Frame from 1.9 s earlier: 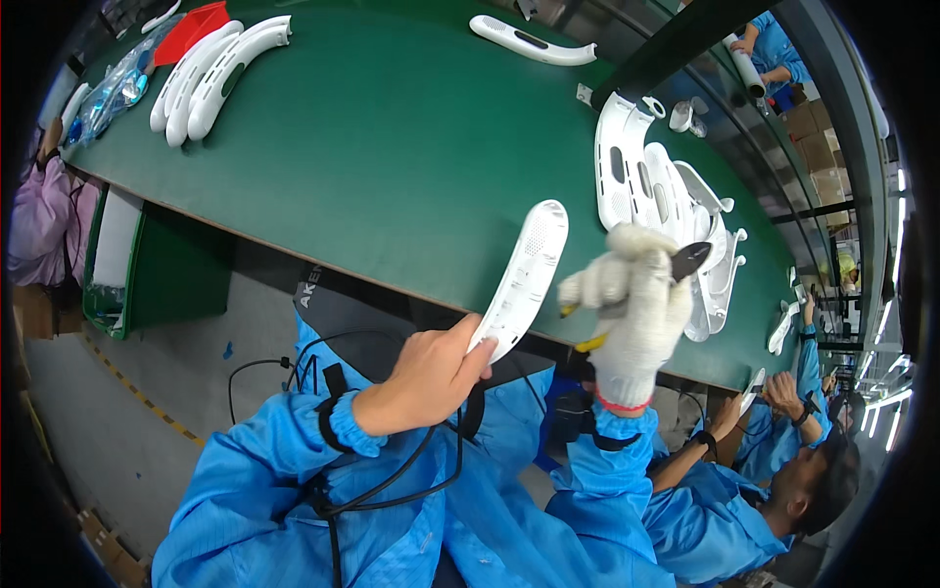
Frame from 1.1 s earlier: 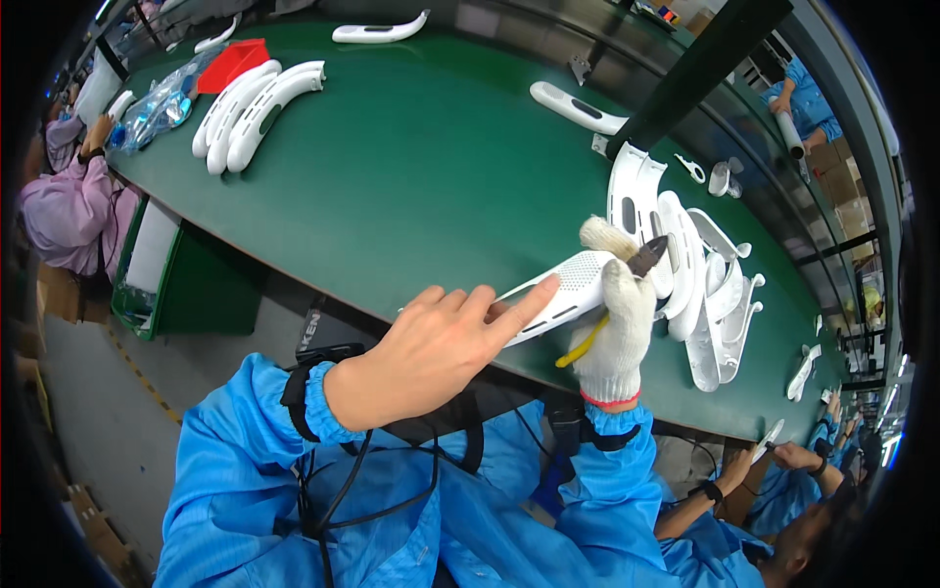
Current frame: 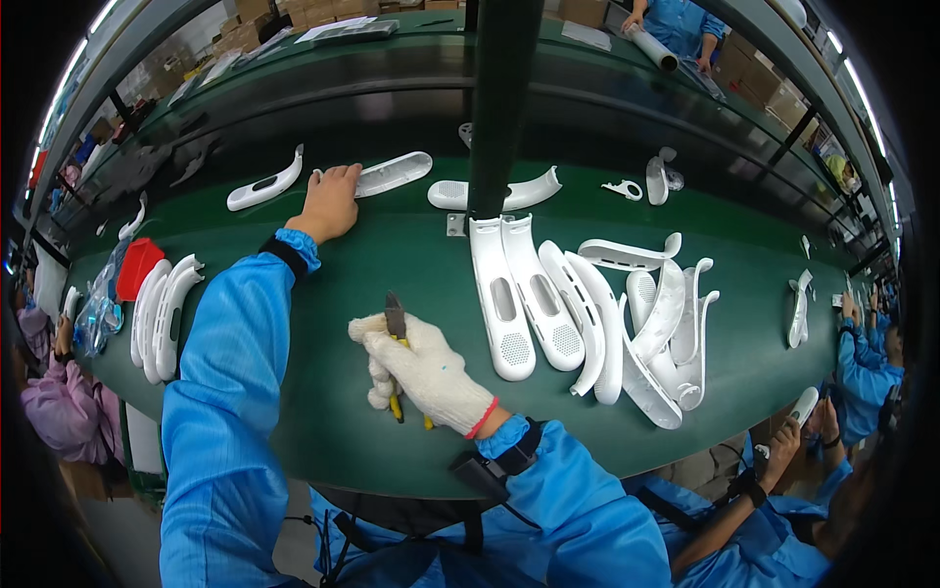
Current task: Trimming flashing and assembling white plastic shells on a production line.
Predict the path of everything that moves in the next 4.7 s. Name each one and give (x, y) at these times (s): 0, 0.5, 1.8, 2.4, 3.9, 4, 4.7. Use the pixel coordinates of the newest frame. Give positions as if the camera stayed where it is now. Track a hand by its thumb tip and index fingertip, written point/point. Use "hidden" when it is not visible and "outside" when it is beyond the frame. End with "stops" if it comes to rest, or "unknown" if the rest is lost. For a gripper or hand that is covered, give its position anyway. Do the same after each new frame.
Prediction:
yellow-handled cutters: (401, 353) (399, 351) (389, 344) (432, 334) (492, 468) (493, 472) (443, 480)
curved white plastic shell: (374, 178) (532, 225) stops
curved white plastic shell: (499, 197) (548, 199) (224, 223) (357, 395) (422, 511) (424, 509) (432, 505)
left hand: (347, 195)/(361, 164) (453, 206)/(461, 188) (157, 245)/(176, 246) (318, 309)/(319, 292) (411, 482)/(470, 510) (413, 480)/(473, 507) (414, 479)/(475, 497)
right hand: (371, 336)/(364, 339) (373, 332)/(369, 337) (371, 313)/(366, 324) (405, 315)/(405, 312) (500, 437)/(471, 432) (501, 440)/(470, 436) (418, 450)/(409, 449)

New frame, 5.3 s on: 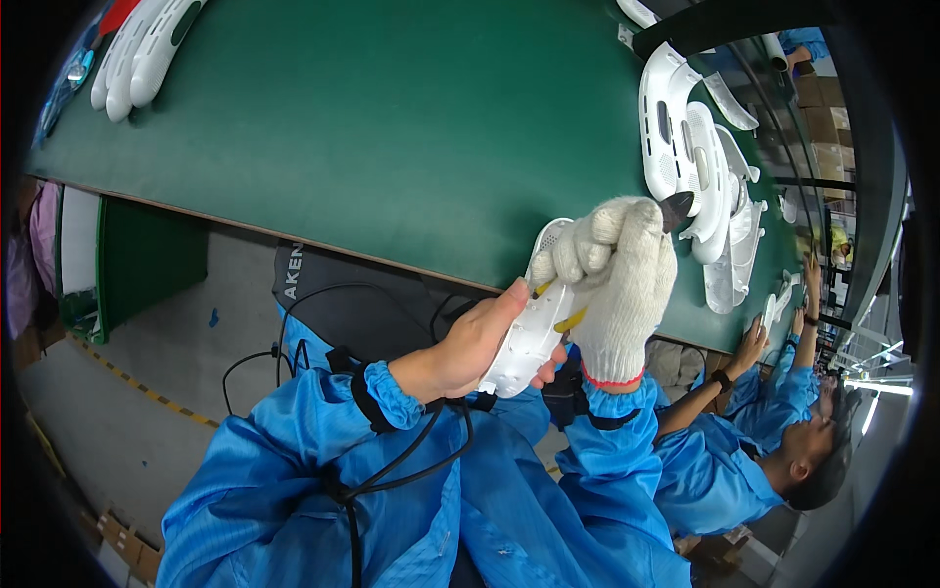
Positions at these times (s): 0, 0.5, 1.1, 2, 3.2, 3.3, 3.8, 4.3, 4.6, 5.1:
curved white plastic shell: (535, 312) (537, 314) (536, 313) (537, 311) (544, 305) (546, 305) (544, 307) (535, 307) (541, 298) (548, 253)
left hand: (514, 277)/(564, 311) (516, 284)/(563, 321) (517, 281)/(566, 335) (519, 278)/(565, 312) (521, 282)/(570, 309) (522, 284)/(569, 312) (523, 285)/(567, 327) (518, 309)/(551, 324) (520, 361)/(534, 349) (535, 307)/(550, 318)
right hand: (647, 207)/(604, 222) (655, 201)/(609, 220) (645, 197)/(600, 219) (654, 195)/(611, 213) (665, 208)/(626, 236) (665, 208)/(626, 235) (660, 206)/(623, 218) (641, 210)/(611, 223) (652, 186)/(618, 201) (650, 211)/(609, 225)

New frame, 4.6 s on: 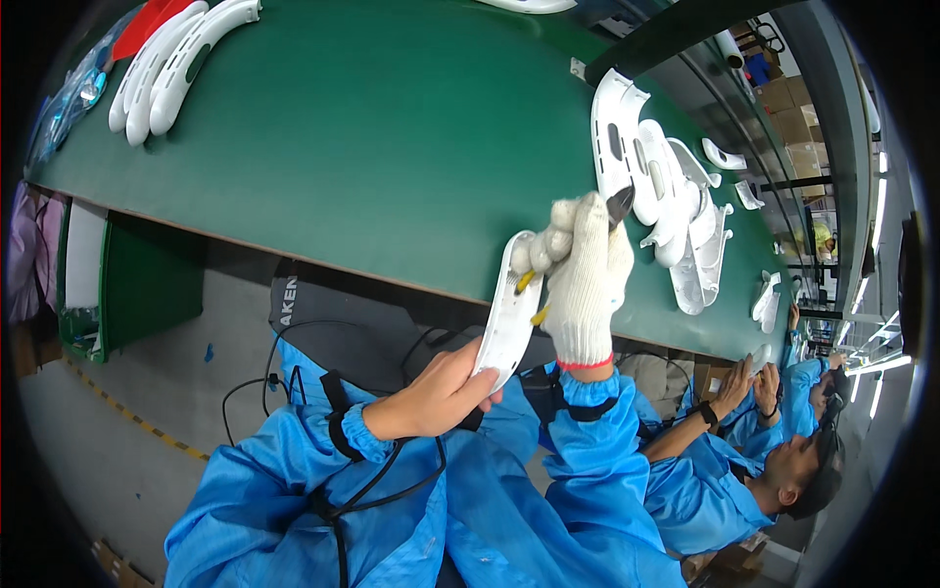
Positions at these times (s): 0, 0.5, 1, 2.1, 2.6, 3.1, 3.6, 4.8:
yellow-handled cutters: (582, 243) (577, 265) (578, 258) (574, 265) (575, 260) (581, 253) (579, 261) (688, 104)
curved white plastic shell: (510, 312) (512, 271) (515, 270) (520, 272) (517, 268) (512, 271) (515, 269) outside
left hand: (493, 369)/(508, 360) (505, 320)/(521, 330) (507, 322)/(523, 330) (507, 328)/(522, 336) (506, 321)/(522, 336) (499, 323)/(517, 335) (501, 324)/(515, 338) (419, 32)/(442, 22)
right hand: (596, 195)/(567, 213) (592, 216)/(559, 234) (589, 210)/(562, 224) (592, 225)/(559, 239) (589, 218)/(559, 233) (591, 213)/(559, 237) (581, 218)/(554, 246) (678, 102)/(683, 95)

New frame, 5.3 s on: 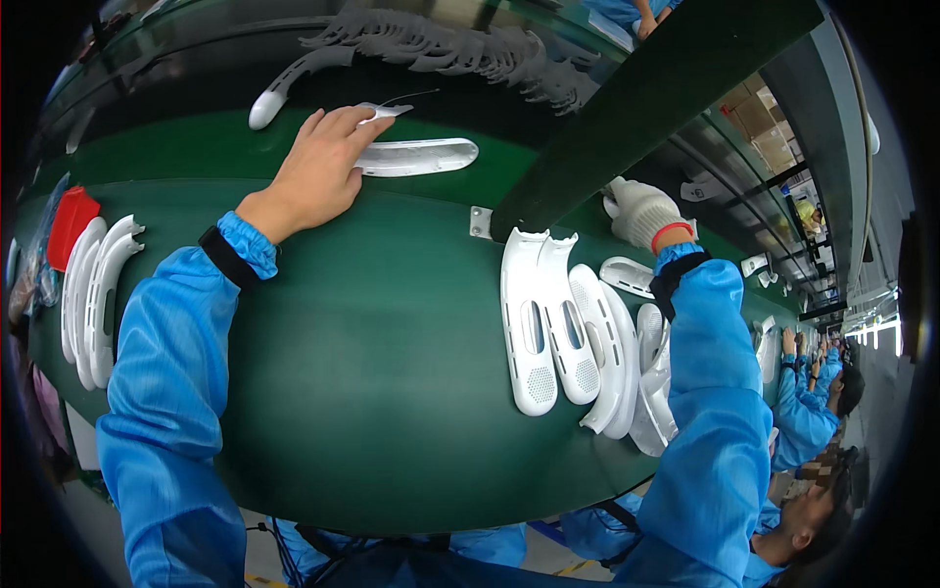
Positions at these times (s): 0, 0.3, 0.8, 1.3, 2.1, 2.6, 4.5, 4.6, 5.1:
yellow-handled cutters: (620, 200) (652, 194) (707, 221) (719, 236) (745, 270) (526, 442) (450, 509) (451, 510) (460, 538)
curved white plastic shell: (407, 157) (420, 228) stops
curved white plastic shell: (605, 209) (605, 209) (605, 209) (595, 200) (705, 271) (411, 503) (428, 533) (431, 533) (437, 529)
left hand: (346, 163)/(380, 126) (312, 257)/(337, 199) (319, 371)/(332, 332) (317, 397)/(326, 351) (351, 407)/(355, 357) (404, 529)/(424, 498) (402, 507)/(465, 514) (407, 506)/(466, 515) (410, 506)/(469, 515)
right hand: (616, 213)/(621, 199) (646, 196)/(655, 183) (683, 215)/(691, 204) (583, 195)/(591, 166) (754, 231)/(739, 181) (533, 413)/(501, 390) (446, 485)/(427, 479) (452, 485)/(431, 484) (446, 513)/(427, 500)

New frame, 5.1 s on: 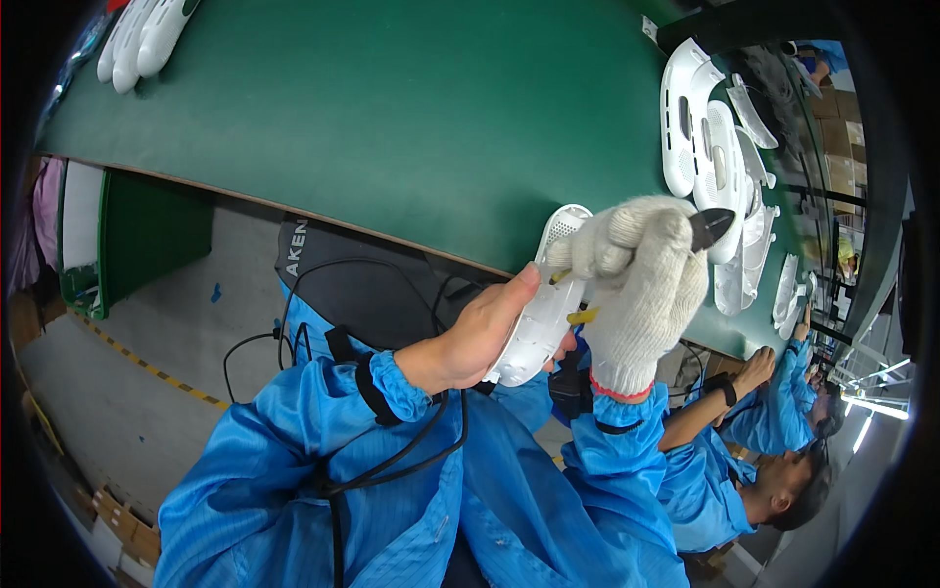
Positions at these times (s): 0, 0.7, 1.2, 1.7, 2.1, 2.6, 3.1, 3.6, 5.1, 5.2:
yellow-handled cutters: (649, 257) (632, 230) (627, 226) (629, 225) (627, 224) (651, 235) (644, 240) (638, 239) (641, 245) (642, 248)
right hand: (656, 208)/(615, 204) (658, 183)/(611, 199) (654, 182)/(609, 197) (655, 183)/(613, 202) (648, 171)/(600, 189) (671, 182)/(630, 191) (665, 183)/(631, 193) (657, 185)/(624, 201) (660, 195)/(627, 201) (661, 196)/(628, 201)

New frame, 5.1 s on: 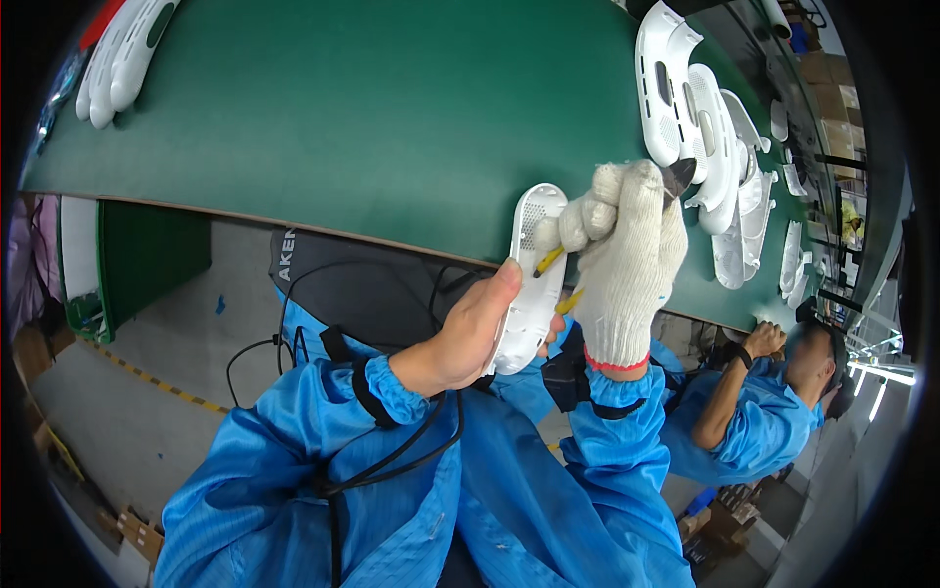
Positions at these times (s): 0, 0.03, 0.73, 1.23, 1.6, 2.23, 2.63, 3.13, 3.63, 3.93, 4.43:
yellow-handled cutters: (626, 220) (627, 223) (631, 229) (627, 231) (652, 221) (614, 231) (622, 221) (623, 233) (627, 222) (621, 218) (628, 226)
curved white plastic shell: (532, 281) (530, 283) (531, 279) (526, 283) (533, 231) (542, 222) stops
left hand: (502, 256)/(559, 281) (500, 256)/(557, 281) (499, 255)/(556, 277) (508, 295)/(542, 296) (513, 290)/(530, 297) (523, 285)/(540, 290) (524, 285)/(542, 295) (525, 285)/(544, 292) (520, 284)/(538, 298) stops
right hand: (641, 166)/(607, 176) (642, 166)/(609, 176) (651, 176)/(620, 179) (640, 182)/(608, 178) (676, 165)/(631, 163) (639, 174)/(600, 184) (645, 163)/(602, 174) (648, 178)/(609, 184) (643, 170)/(603, 178) stops

